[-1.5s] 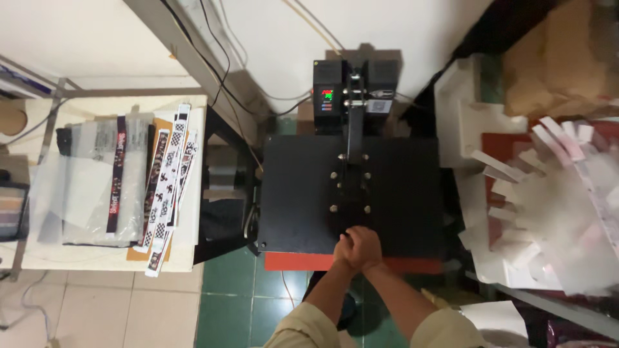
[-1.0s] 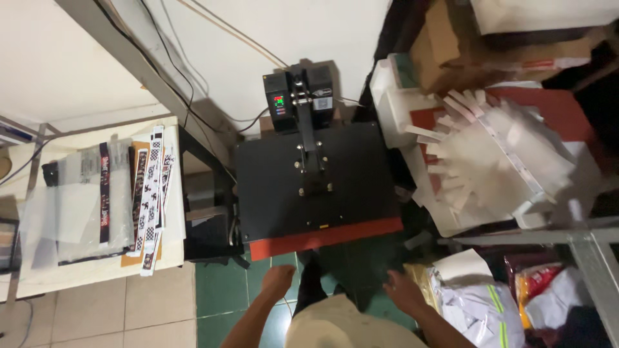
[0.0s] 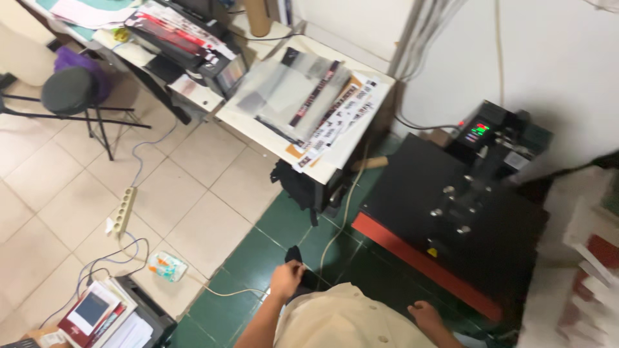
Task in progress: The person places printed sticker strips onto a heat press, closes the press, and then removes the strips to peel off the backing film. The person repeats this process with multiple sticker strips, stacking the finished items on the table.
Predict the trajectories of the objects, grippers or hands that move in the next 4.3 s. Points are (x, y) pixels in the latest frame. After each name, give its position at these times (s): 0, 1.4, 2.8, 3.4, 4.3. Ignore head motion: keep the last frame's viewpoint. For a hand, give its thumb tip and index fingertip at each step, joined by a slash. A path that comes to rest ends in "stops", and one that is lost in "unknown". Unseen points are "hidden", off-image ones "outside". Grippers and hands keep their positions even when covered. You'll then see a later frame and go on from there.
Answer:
dark Slipknot printed strip: (315, 94) (306, 128) (312, 98) (306, 99) (312, 96)
left hand: (303, 267)/(301, 266) (296, 109)/(300, 106) (219, 59)/(214, 54) (215, 65)/(207, 63) (231, 65)/(234, 69)
right hand: (404, 301)/(413, 300) (337, 106)/(312, 113) (387, 85)/(387, 84) (372, 87)/(375, 84) (379, 85)/(379, 83)

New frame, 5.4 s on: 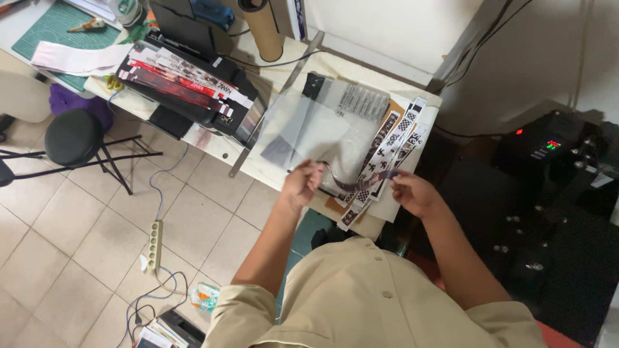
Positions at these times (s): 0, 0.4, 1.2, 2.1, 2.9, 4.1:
dark Slipknot printed strip: (350, 185) (364, 130) (360, 164) (384, 152) (364, 206) (325, 180)
left hand: (316, 164)/(315, 159) (342, 160)/(341, 151) (318, 168)/(317, 156) (276, 172)/(281, 164) (339, 193)/(341, 186) (289, 165)/(282, 155)
right hand: (398, 178)/(396, 173) (402, 163)/(396, 164) (414, 175)/(410, 172) (487, 146)/(512, 127) (382, 185)/(370, 171) (338, 195)/(330, 183)

